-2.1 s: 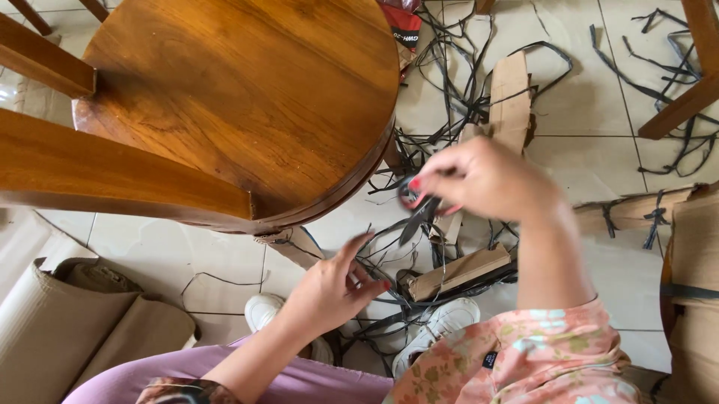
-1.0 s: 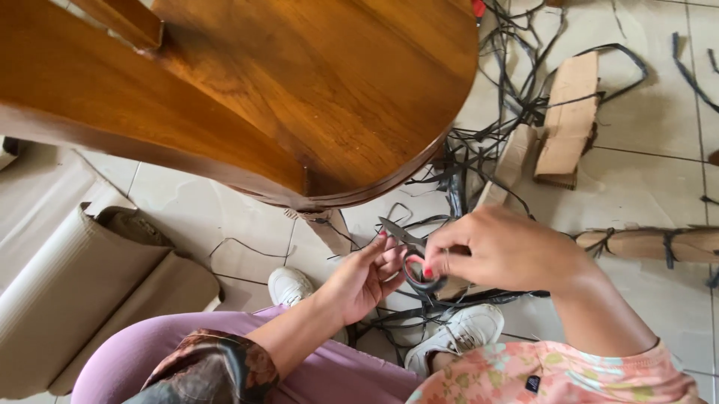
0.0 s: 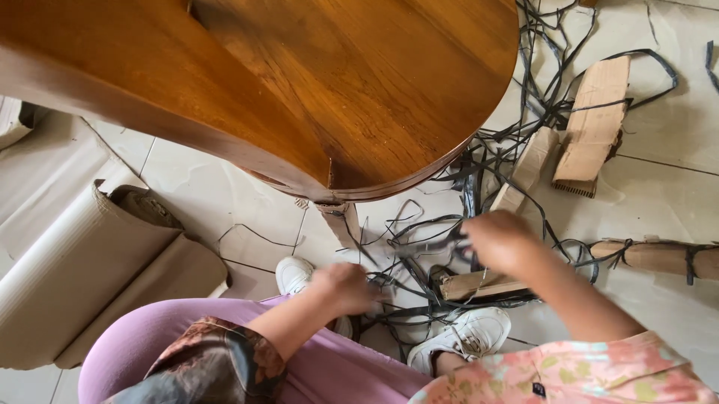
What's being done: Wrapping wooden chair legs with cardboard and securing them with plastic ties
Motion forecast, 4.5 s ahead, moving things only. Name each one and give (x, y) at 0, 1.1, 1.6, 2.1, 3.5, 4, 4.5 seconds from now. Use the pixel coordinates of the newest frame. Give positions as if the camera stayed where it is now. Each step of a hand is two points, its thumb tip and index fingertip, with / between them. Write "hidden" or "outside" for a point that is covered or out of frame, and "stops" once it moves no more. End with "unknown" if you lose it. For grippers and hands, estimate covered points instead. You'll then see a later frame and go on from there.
scissors with red and black handles: (433, 244) (399, 229) (420, 235) (460, 230) (443, 231) stops
black plastic tie: (368, 265) (364, 256) (372, 262) (379, 262) (370, 242) (328, 241) (330, 245)
left hand: (365, 305)/(363, 294) (361, 247)/(369, 258) (376, 264)/(381, 276) (377, 267)/(390, 273) (326, 227)/(317, 224) (324, 217)/(319, 220) (333, 225)/(330, 229)
right hand: (476, 254)/(477, 247) (409, 249)/(442, 245) (427, 259)/(454, 244) (463, 260)/(476, 251) (413, 187)/(410, 183) (367, 191)/(368, 197) (371, 212)/(378, 228)

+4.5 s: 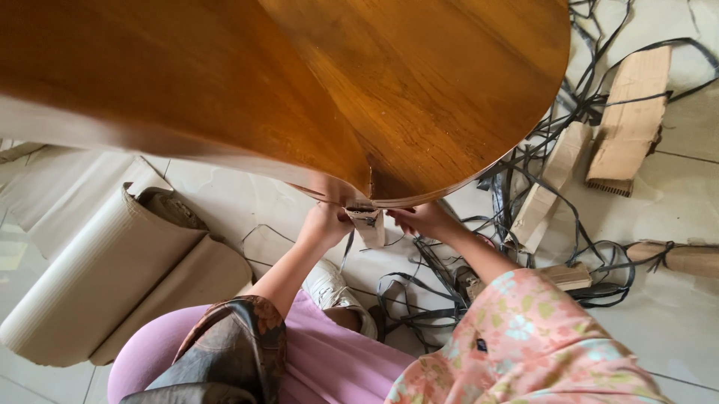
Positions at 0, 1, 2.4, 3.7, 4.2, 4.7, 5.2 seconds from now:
black plastic tie: (348, 245) (369, 250) (378, 241) (370, 241) stops
left hand: (352, 225)/(348, 229) (364, 238)/(357, 234) (372, 241)/(370, 239) (371, 247)/(368, 252) (372, 246)/(370, 253) (374, 233)/(370, 251) (368, 241)/(364, 246)
right hand: (391, 212)/(398, 229) (362, 277)/(364, 284) (376, 255)/(386, 236) (368, 236)/(378, 244) (378, 236)/(377, 255) (376, 237)/(373, 232) (379, 239)/(373, 244)

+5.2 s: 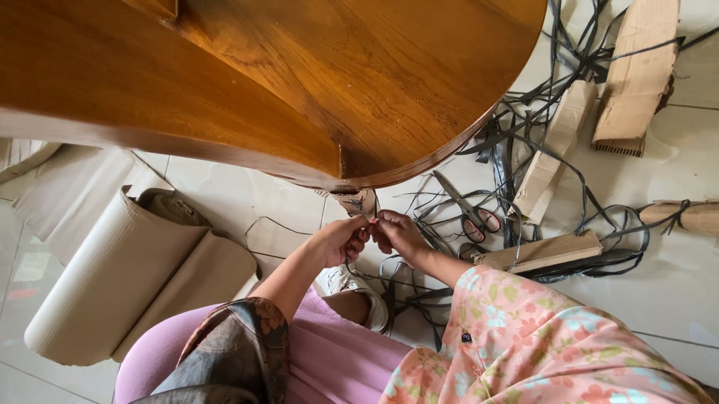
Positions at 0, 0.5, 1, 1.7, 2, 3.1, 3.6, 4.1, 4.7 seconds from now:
left hand: (367, 225)/(363, 230) (365, 226)/(362, 229) (366, 229)/(366, 234) (361, 231)/(362, 244) (351, 226)/(357, 237) (372, 214)/(368, 219) (372, 214)/(370, 214) (375, 214)/(373, 216) (378, 219)/(369, 217)
right hand: (378, 222)/(372, 228) (377, 227)/(367, 225) (370, 224)/(372, 224) (371, 238)/(381, 251) (384, 205)/(396, 212) (389, 201)/(403, 212) (390, 204)/(402, 216) (389, 227)/(404, 236) (392, 226)/(397, 241)

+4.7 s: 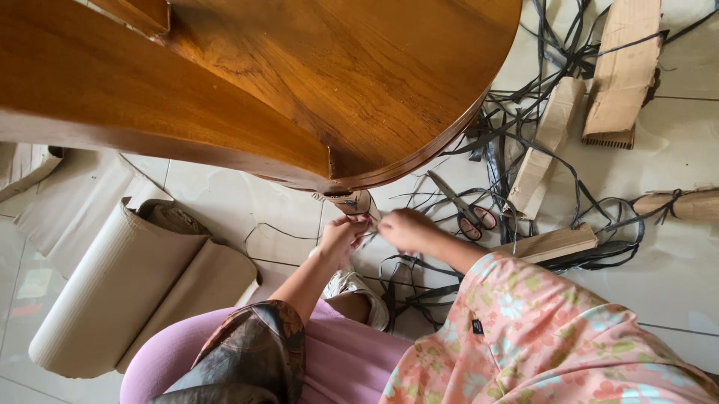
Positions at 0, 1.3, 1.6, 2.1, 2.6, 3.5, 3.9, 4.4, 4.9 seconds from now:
right hand: (386, 227)/(392, 242) (392, 205)/(401, 220) (380, 235)/(384, 246) (379, 210)/(383, 214) (368, 221)/(370, 219) (373, 217)/(368, 208) (372, 213)/(369, 201) (376, 208)/(374, 200) (379, 209)/(376, 201)

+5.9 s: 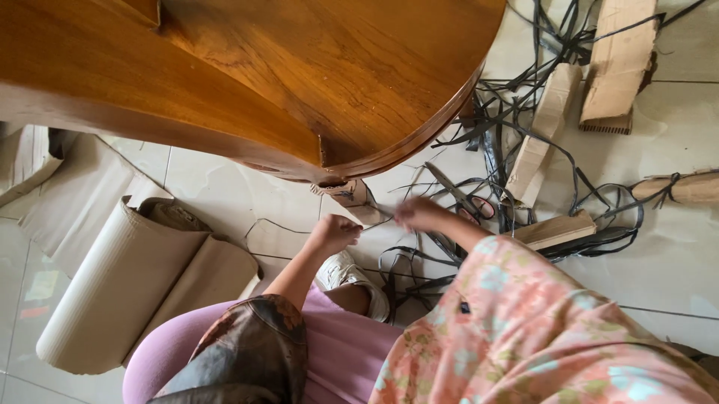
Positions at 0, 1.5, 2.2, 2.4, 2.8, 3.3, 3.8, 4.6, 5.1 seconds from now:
scissors with red and black handles: (462, 199) (456, 193) (417, 198) (408, 205) (417, 205) (460, 156) (466, 177) stops
black plastic tie: (376, 221) (380, 214) (373, 215) (370, 218) (390, 267) (392, 301) hidden hidden hidden
black plastic tie: hidden hidden hidden hidden hidden hidden (405, 222) (525, 138) (394, 178)
left hand: (362, 230)/(359, 233) (374, 208)/(365, 211) (374, 217)/(383, 225) (376, 220)/(384, 227) (391, 254)/(389, 265) (431, 354)/(433, 374) (424, 349)/(424, 354) (433, 284)/(429, 287) (366, 213)/(372, 218)
right hand: (394, 220)/(397, 224) (474, 198)/(481, 195) (441, 220)/(450, 194) (420, 218)/(434, 204) (435, 215)/(452, 204) (466, 186)/(468, 185) (402, 233)/(403, 234) (549, 107)/(543, 106) (429, 185)/(431, 179)

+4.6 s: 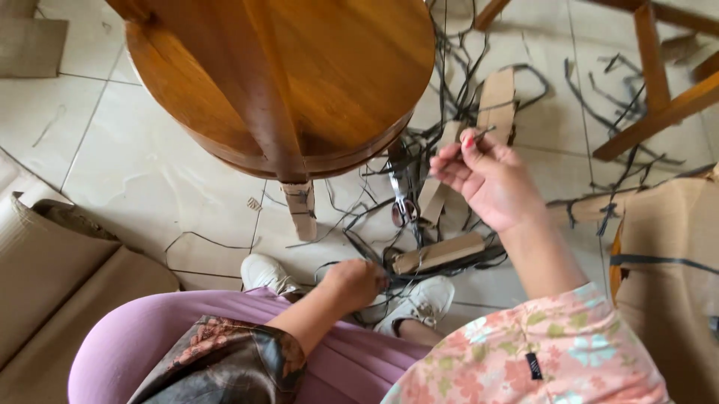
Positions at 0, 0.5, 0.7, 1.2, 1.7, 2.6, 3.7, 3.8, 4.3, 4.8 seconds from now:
black plastic tie: (452, 163) (359, 181) (350, 193) (326, 228) (312, 256) (323, 233) (321, 244) (324, 243) (316, 248) hidden
left hand: (375, 284)/(371, 289) (336, 205)/(339, 211) (323, 204)/(328, 201) (323, 244)/(312, 225) (285, 250)/(282, 251) (292, 246)/(288, 239) (296, 245)/(291, 238) (293, 245)/(288, 238) (277, 223)/(274, 217) (287, 234)/(285, 236)
right hand: (469, 137)/(465, 137) (385, 190)/(386, 186) (374, 195)/(370, 192) (341, 226)/(338, 219) (337, 260)/(336, 259) (324, 208)/(324, 206) (355, 226)/(359, 228) (366, 216)/(376, 214) (325, 217)/(320, 211) (318, 219)/(308, 214)

